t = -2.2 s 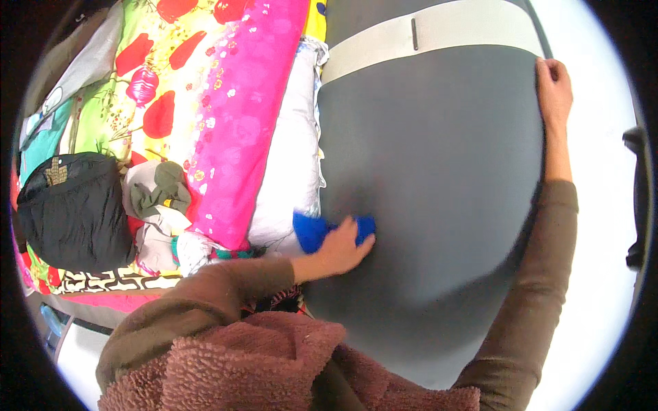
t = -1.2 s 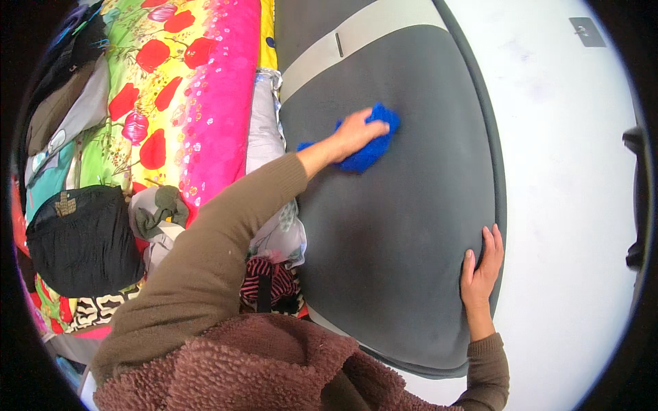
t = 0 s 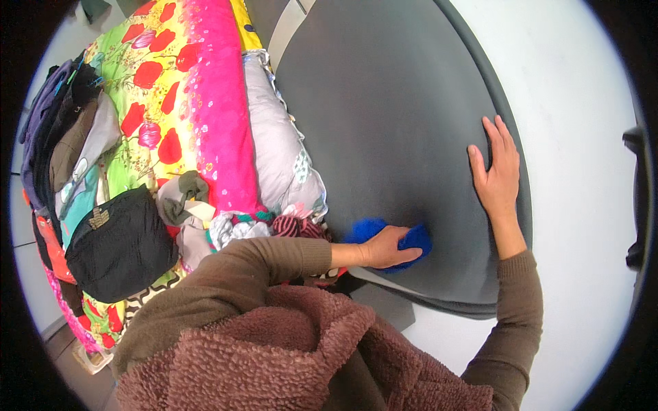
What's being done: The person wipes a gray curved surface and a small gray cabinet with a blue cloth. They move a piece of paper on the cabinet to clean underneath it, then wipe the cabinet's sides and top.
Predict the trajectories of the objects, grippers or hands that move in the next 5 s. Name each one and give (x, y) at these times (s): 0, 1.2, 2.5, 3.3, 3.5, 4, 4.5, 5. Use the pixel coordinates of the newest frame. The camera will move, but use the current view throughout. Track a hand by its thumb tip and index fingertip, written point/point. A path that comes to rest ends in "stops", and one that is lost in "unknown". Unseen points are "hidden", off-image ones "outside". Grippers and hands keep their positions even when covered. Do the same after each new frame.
blue cloth: (391, 245) (401, 252) (388, 349) (243, 383) (267, 391) outside (345, 408) (350, 391)
left hand: (419, 248)/(410, 231) (444, 285)/(428, 282) (412, 338)/(404, 329) (221, 394)/(235, 370) (230, 376)/(229, 350) (251, 344)/(243, 328) outside/(374, 402) (349, 402)/(359, 386)
right hand: (473, 147)/(487, 120) (496, 138)/(490, 120) (516, 236)/(520, 219) (276, 382)/(270, 370) outside/(300, 397) outside (401, 399)/(408, 381) (368, 404)/(365, 378)

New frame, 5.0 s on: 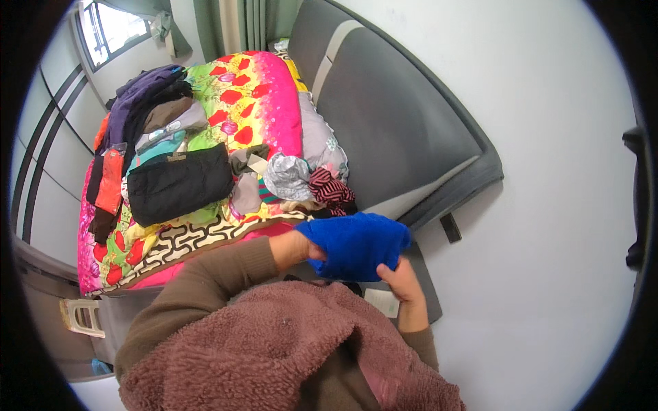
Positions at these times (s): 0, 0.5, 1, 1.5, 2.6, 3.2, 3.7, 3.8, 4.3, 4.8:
blue cloth: (356, 246) (387, 267) (405, 233) (408, 134) (381, 127) (396, 129) (358, 101) (360, 105) (418, 172) (374, 109)
left hand: (354, 257)/(365, 240) (333, 245)/(341, 254) (361, 209)/(358, 200) (420, 138)/(416, 115) (400, 131)/(391, 119) (415, 128)/(411, 117) (368, 90)/(356, 84) (373, 96)/(361, 90) (439, 170)/(435, 152) (379, 98)/(370, 88)
right hand: (375, 264)/(373, 250) (435, 265)/(447, 238) (458, 217)/(463, 211) (446, 104)/(447, 98) (462, 122)/(458, 114) (464, 123)/(460, 116) (465, 124)/(461, 118) (464, 123)/(461, 117) (463, 121)/(461, 117) (462, 125)/(458, 122)

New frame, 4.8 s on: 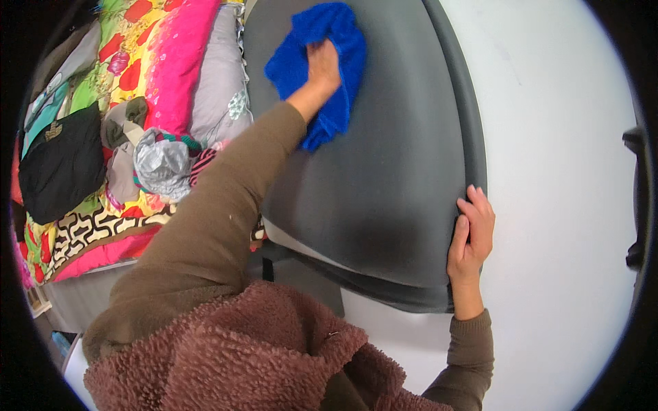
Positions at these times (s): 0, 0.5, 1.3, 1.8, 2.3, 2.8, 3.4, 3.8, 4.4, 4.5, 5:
blue cloth: (321, 67) (305, 109) (286, 123) (258, 104) (277, 217) (269, 151) (271, 186) (266, 166) (261, 97) (256, 99) (254, 167)
left hand: (337, 50)/(327, 28) (314, 102)/(298, 87) (295, 103)/(289, 89) (259, 65)/(264, 67) (299, 199)/(286, 182) (268, 134)/(266, 127) (288, 175)/(283, 162) (276, 155)/(278, 153) (261, 70)/(256, 66) (256, 64)/(255, 66) (265, 162)/(260, 162)
right hand: (464, 215)/(461, 202) (470, 211)/(464, 197) (480, 225)/(474, 209) (494, 239)/(493, 221) (489, 215)/(487, 196) (487, 210)/(486, 192) (488, 211)/(485, 193) (487, 209)/(483, 191) (492, 240)/(490, 223) (492, 242)/(490, 226) (479, 217)/(477, 200)

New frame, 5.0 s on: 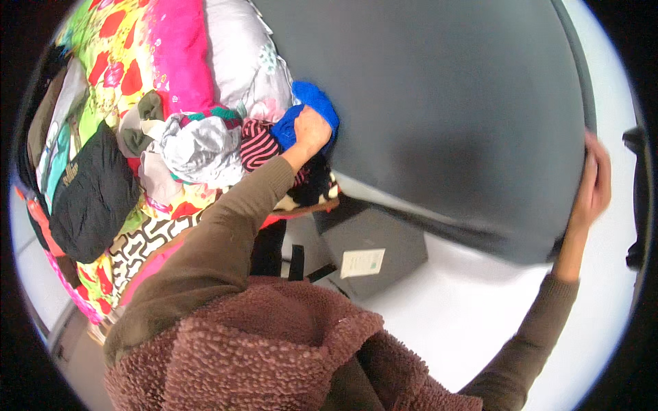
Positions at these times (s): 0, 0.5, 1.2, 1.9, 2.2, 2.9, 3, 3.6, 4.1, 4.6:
blue cloth: (308, 118) (342, 279) (362, 312) (380, 273) (382, 274) (383, 275) (384, 276) (384, 268) (390, 274) (372, 273)
white paper booklet with green print: (363, 263) (363, 263) (363, 263) (363, 263) (363, 263) (362, 263) (362, 263) (366, 207) (367, 219) (366, 214)
left hand: (319, 109)/(313, 111) (351, 265)/(365, 263) (360, 313)/(360, 305) (359, 256)/(370, 242) (365, 256)/(375, 243) (347, 258)/(363, 255) (347, 256)/(362, 255) (354, 197)/(361, 195) (351, 204)/(360, 209) (348, 201)/(359, 203)
right hand: (590, 156)/(586, 135) (392, 280)/(395, 267) (378, 314)/(373, 303) (376, 269)/(391, 275) (379, 270)/(394, 276) (378, 268)/(395, 277) (377, 268)/(395, 277) (380, 260)/(392, 263) (384, 273)/(395, 276) (369, 278)/(383, 280)

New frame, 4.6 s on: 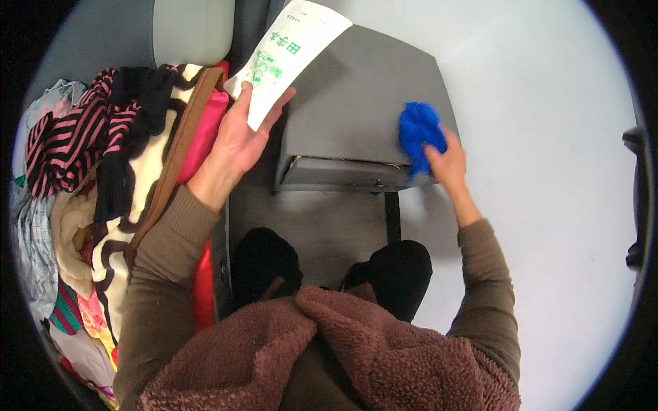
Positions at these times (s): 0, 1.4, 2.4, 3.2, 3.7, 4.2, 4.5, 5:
blue cloth: (422, 138) (337, 50) (319, 62) (315, 121) (431, 121) (321, 142) (431, 114) (432, 135)
white paper booklet with green print: (285, 53) (273, 38) (272, 28) (299, 35) (301, 52) (301, 81) (301, 86) (304, 89)
left hand: (247, 80)/(271, 75) (237, 60)/(261, 54) (231, 56)/(255, 60) (248, 51)/(276, 44) (253, 59)/(275, 56) (259, 76)/(277, 82) (262, 81)/(274, 85) (271, 78)/(270, 84)
right hand: (428, 145)/(439, 125) (327, 51)/(338, 33) (314, 72)/(313, 47) (302, 120)/(308, 86) (434, 128)/(443, 117) (335, 149)/(337, 120) (435, 121)/(450, 113) (436, 143)/(454, 138)

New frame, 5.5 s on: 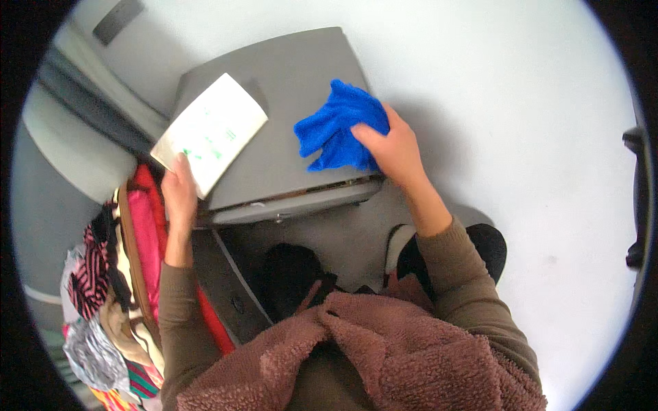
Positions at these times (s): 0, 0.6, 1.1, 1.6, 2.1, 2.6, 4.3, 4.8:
blue cloth: (342, 127) (365, 187) (333, 60) (358, 176) (342, 63) (386, 134) (355, 142) (336, 181)
white paper booklet with green print: (210, 134) (238, 130) (231, 136) (238, 134) (255, 123) (265, 124) (296, 93) (296, 93)
left hand: (182, 154)/(193, 166) (202, 154)/(204, 161) (198, 160)/(194, 166) (202, 160)/(201, 163) (222, 145)/(222, 151) (235, 131)/(196, 122) (268, 155)/(272, 112) (269, 152)/(274, 110)
right hand: (355, 125)/(366, 105) (368, 168)/(368, 166) (338, 71)/(349, 54) (359, 170)/(356, 171) (348, 68)/(352, 65) (369, 191)/(405, 135) (345, 152)/(354, 148) (328, 184)/(338, 180)

